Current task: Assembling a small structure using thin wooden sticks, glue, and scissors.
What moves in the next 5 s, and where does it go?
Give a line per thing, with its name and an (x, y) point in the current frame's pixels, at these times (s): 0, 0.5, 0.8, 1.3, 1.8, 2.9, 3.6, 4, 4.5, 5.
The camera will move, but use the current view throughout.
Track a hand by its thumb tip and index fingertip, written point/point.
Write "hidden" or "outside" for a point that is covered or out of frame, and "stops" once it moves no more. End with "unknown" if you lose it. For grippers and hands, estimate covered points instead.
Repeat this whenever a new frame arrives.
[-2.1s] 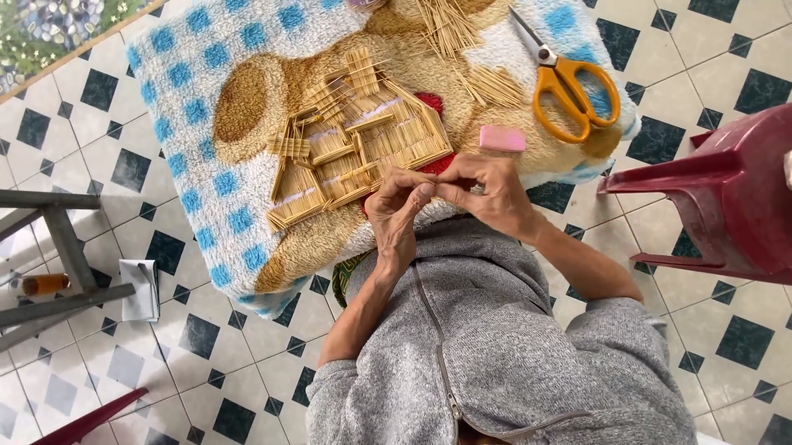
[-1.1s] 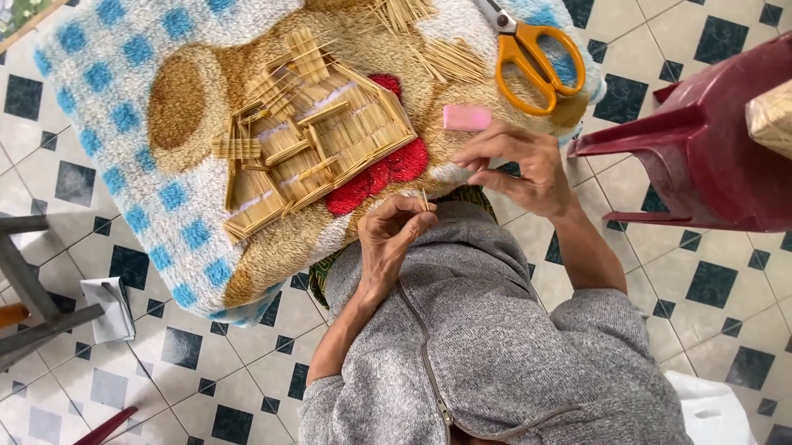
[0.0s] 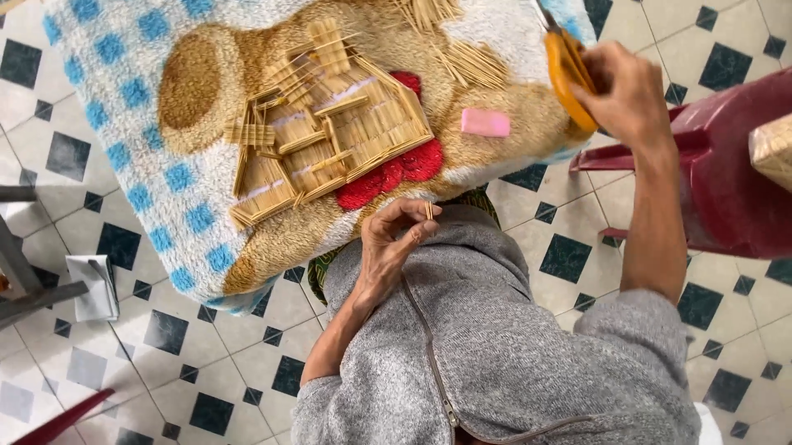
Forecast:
orange-handled scissors: (561, 52) (483, 201) (475, 206) (490, 215) (556, 62) (534, 63) stops
pink sanding block: (485, 122) (485, 122) (485, 122) (485, 122) (485, 122) (402, 217) (395, 227) (404, 227) (464, 135) (464, 135)
small bunch of thin wooden sticks: (429, 211) (415, 224) (413, 227) (423, 231) (436, 217) (393, 240) (390, 244) (394, 243) (400, 226) (407, 229)
left hand: (431, 223)/(430, 215) (418, 230)/(415, 217) (417, 230)/(416, 222) (427, 234)/(428, 229) (431, 223)/(429, 217) (402, 254)/(396, 250) (400, 250)/(392, 241) (407, 245)/(398, 237) (404, 234)/(401, 230) (400, 233)/(403, 232)
right hand: (564, 93)/(576, 67) (490, 218)/(492, 176) (486, 222)/(484, 182) (499, 228)/(510, 205) (550, 86)/(578, 83) (419, 220)/(405, 222) (409, 226)/(399, 229) (416, 208)/(407, 205) (420, 220)/(413, 203) (413, 227)/(412, 220)

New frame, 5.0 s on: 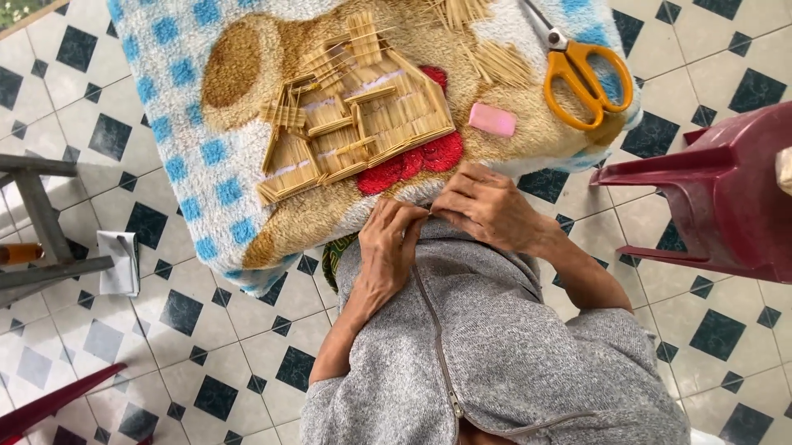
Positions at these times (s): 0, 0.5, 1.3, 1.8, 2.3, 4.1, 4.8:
orange-handled scissors: (567, 56) (567, 56) (567, 56) (567, 56) (567, 56) (555, 46) (484, 193)
pink sanding block: (491, 120) (474, 141) (447, 167) (505, 117) stops
small bunch of thin wooden sticks: (428, 211) (414, 207) (422, 202) (427, 201) (427, 202) hidden (410, 214)
left hand: (421, 217)/(424, 215) (422, 218)/(414, 212) (423, 219)/(420, 212) (430, 213)/(427, 208) (430, 213)/(427, 210) (401, 227)/(401, 220) (412, 222)/(411, 209)
right hand: (435, 207)/(434, 201) (474, 150)/(478, 140) (440, 181)/(438, 176) (468, 169)/(451, 167) (447, 186)/(427, 181) (571, 92)/(573, 100) (508, 212)/(494, 174)

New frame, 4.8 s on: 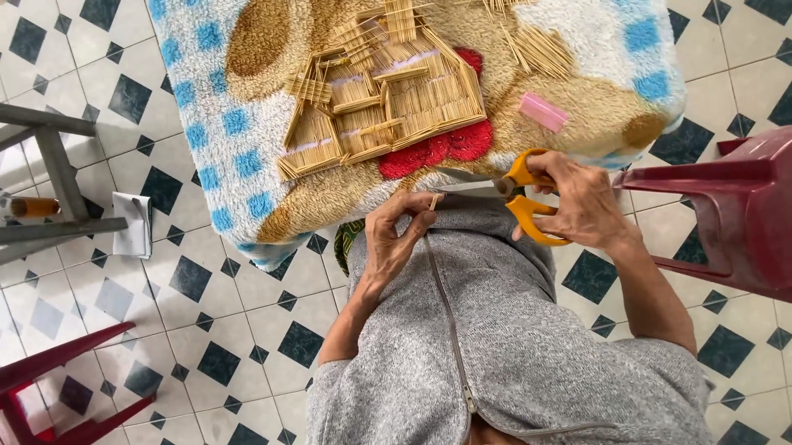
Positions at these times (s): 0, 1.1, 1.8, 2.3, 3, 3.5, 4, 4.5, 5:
orange-handled scissors: (512, 188) (617, 75) (610, 52) stops
pink sanding block: (542, 111) (542, 111) (525, 125) (448, 197) (449, 195) (450, 192) (450, 192) (456, 183) (451, 179)
small bunch of thin wooden sticks: (434, 203) (476, 196) (443, 202) (435, 217) (434, 213) (435, 211) (428, 206) stops
left hand: (435, 212)/(436, 198) (475, 207)/(477, 204) (448, 205)/(443, 200) (441, 221)/(433, 216) (444, 223)/(434, 222) (435, 221)/(431, 221) (435, 223)/(425, 222) (427, 220)/(423, 220) (435, 221)/(428, 218)
right hand: (534, 209)/(524, 169) (611, 104)/(645, 102) (522, 136)/(526, 131) (447, 208)/(442, 203) (453, 206)/(443, 204) (454, 202)/(445, 202) (454, 201)/(447, 200) (459, 192)/(452, 191) (448, 195)/(443, 194)

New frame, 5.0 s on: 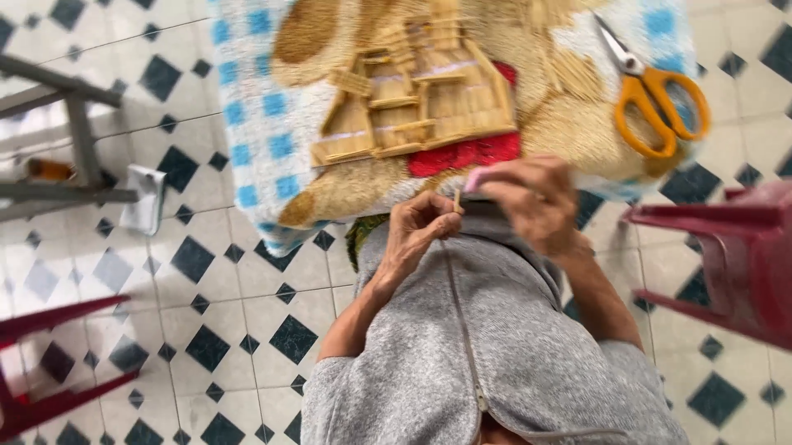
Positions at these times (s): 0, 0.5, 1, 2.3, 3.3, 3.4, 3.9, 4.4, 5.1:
pink sanding block: (481, 180) (465, 208) (475, 192) (481, 190) (495, 185) (487, 199) (479, 201) (473, 207) (496, 185)
left hand: (462, 218)/(456, 214) (430, 216)/(427, 210) (446, 215)/(443, 207) (462, 226)/(455, 221) (471, 220)/(468, 218) (466, 216)/(464, 212) (462, 215)/(457, 213) (468, 219)/(463, 217) (472, 220)/(466, 217)
right hand: (482, 191)/(479, 189) (466, 230)/(449, 204) (478, 212)/(468, 184) (494, 196)/(486, 172) (510, 199)/(508, 175) (506, 198)/(495, 184) (487, 205)/(495, 183) (480, 207)/(482, 189) (510, 193)/(510, 175)

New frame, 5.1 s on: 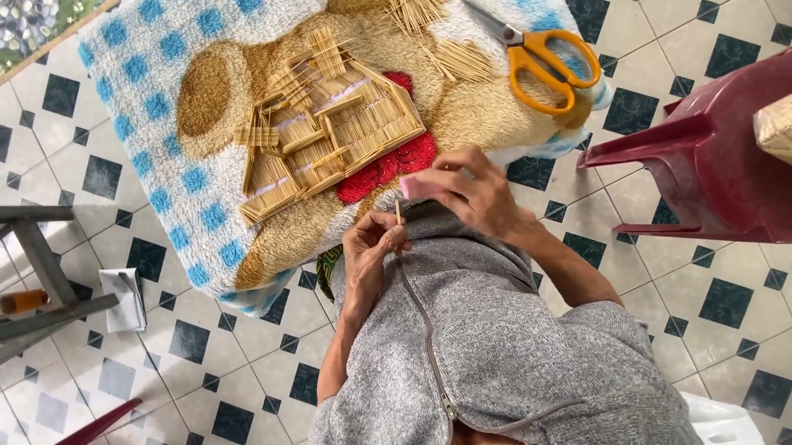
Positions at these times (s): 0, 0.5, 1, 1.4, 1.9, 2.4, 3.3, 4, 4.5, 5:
pink sanding block: (420, 187) (448, 117) stops
small bunch of thin wooden sticks: (398, 214) (399, 212) (416, 220) (470, 64) hidden hidden hidden hidden hidden hidden
left hand: (403, 229)/(400, 226) (406, 222)/(401, 224) (421, 226)/(414, 227) (399, 226)/(400, 222) (236, 270)/(241, 265) (176, 232)/(175, 231) (167, 224)/(187, 223) (167, 229)/(180, 228) (238, 265)/(240, 262) (370, 215)/(364, 212)
right hand: (429, 193)/(420, 177) (448, 127)/(459, 114) (419, 219)/(419, 221) (472, 65)/(476, 69) (442, 2)/(444, 2) (464, 38)/(472, 41) unknown

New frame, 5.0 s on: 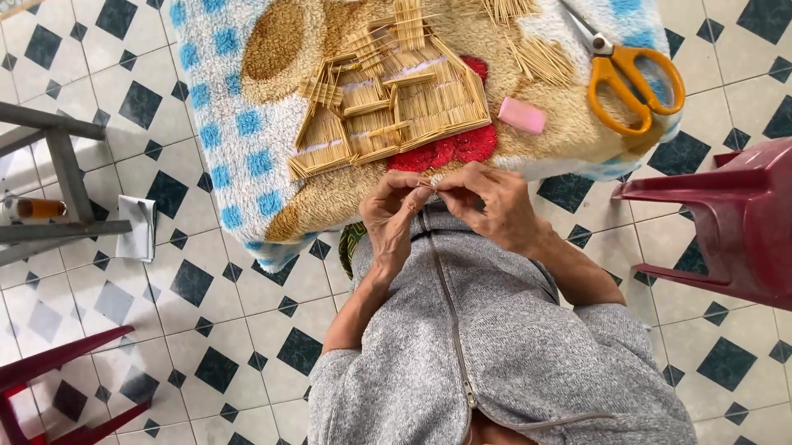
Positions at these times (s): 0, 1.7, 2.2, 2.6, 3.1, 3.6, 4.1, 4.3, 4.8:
pink sanding block: (521, 116) (521, 116) (521, 116) (521, 116) (521, 116) (521, 116) (521, 116) (521, 116) (493, 157)
small bunch of thin wooden sticks: (432, 184) (449, 192) (451, 195) (452, 198) (453, 176) (433, 189) (463, 210) (468, 208) (441, 192)
left hand: (430, 189)/(423, 185) (438, 196)/(439, 190) (446, 196)/(447, 192) (443, 196)/(449, 193) (456, 180)/(450, 171) (428, 183)/(429, 186) (465, 216)/(462, 212) (466, 218)/(461, 215) (450, 213)/(441, 210)
right hand: (441, 191)/(440, 187) outside outside unknown

